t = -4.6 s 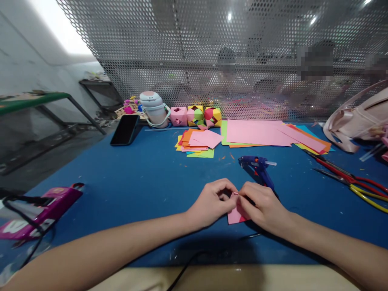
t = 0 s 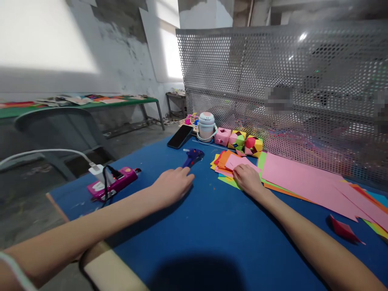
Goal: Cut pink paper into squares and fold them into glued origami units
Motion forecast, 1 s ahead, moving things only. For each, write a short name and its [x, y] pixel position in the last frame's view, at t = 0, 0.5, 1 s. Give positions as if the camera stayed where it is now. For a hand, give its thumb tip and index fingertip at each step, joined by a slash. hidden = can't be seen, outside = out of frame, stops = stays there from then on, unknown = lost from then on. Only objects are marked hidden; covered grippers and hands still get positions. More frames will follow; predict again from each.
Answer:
left hand: [190, 183]/[188, 184] [217, 161]/[222, 157] [220, 162]/[220, 165]

